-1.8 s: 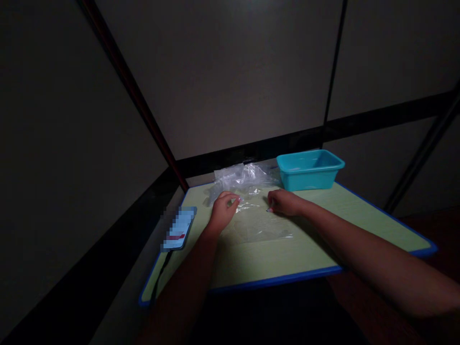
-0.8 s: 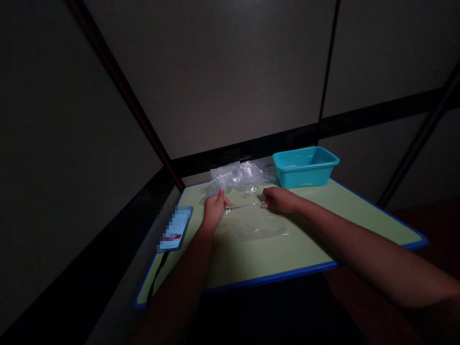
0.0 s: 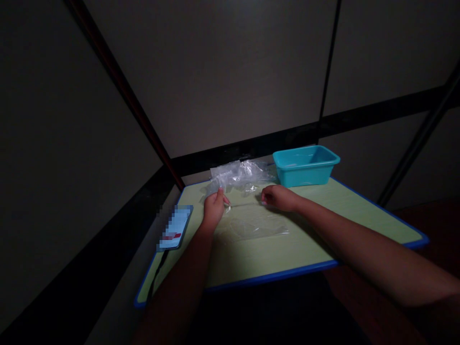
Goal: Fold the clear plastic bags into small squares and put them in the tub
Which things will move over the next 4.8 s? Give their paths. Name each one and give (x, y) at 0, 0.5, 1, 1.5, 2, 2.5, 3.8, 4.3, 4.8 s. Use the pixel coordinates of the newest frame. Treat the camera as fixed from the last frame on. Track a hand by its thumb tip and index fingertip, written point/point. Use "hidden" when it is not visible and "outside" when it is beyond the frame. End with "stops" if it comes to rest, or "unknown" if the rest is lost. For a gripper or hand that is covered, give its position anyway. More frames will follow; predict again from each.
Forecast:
left hand: (222, 187)/(227, 202) (220, 186)/(226, 202) (219, 186)/(227, 202) (219, 187)/(225, 203) (223, 189)/(227, 206) (225, 191)/(228, 205) (249, 215)/(250, 202) stops

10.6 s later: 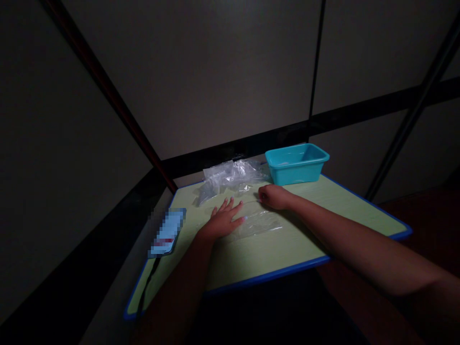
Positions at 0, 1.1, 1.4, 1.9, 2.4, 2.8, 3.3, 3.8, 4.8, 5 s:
right hand: (260, 201)/(262, 200) (260, 201)/(262, 200) (261, 200)/(262, 200) (261, 200)/(262, 199) (262, 199)/(262, 199) (266, 196)/(265, 196) (259, 188)/(255, 189) (263, 191)/(259, 192) (260, 201)/(261, 198) (260, 201)/(262, 199)

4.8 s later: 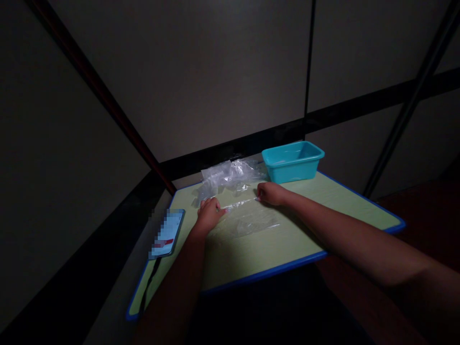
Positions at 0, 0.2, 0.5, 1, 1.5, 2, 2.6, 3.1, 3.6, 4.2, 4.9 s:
left hand: (225, 210)/(220, 209) (225, 210)/(221, 208) (221, 206)/(216, 209) (212, 205)/(207, 208) (209, 208)/(207, 208) (206, 209)/(205, 209) (203, 205)/(201, 208) (226, 206)/(219, 193) (233, 213)/(226, 197) (180, 194)/(197, 192) (173, 197)/(186, 195)
right hand: (258, 200)/(259, 196) (258, 199)/(260, 198) (258, 198)/(260, 197) (256, 200)/(258, 197) (256, 201)/(259, 198) (257, 201)/(258, 199) (260, 197)/(260, 197) (252, 188)/(252, 182) (255, 225)/(245, 199) (251, 211)/(245, 195) unknown

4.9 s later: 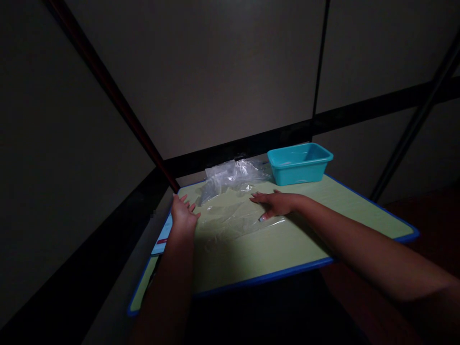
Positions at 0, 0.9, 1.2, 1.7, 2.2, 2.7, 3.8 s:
left hand: (176, 194)/(189, 193) (223, 197)/(220, 193) (238, 215)/(236, 202) (234, 216)/(233, 218) (233, 210)/(231, 203) (236, 218)/(233, 204) (232, 214)/(229, 210)

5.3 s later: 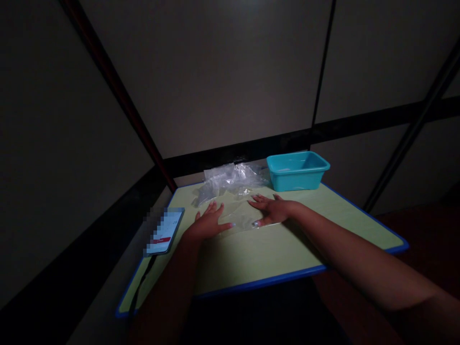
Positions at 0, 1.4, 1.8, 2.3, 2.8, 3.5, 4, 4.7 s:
left hand: (232, 225)/(223, 205) (227, 207)/(224, 209) (245, 242)/(252, 231) (244, 245)/(254, 237) (244, 240)/(251, 236) (245, 235)/(252, 232) (242, 224)/(243, 212) (229, 228)/(242, 218)
right hand: (256, 228)/(248, 201) (257, 198)/(258, 198) (258, 195)/(258, 195) (257, 195)/(258, 195) (255, 199)/(252, 200) (256, 226)/(251, 221) (256, 221)/(254, 223) (255, 222)/(257, 222)

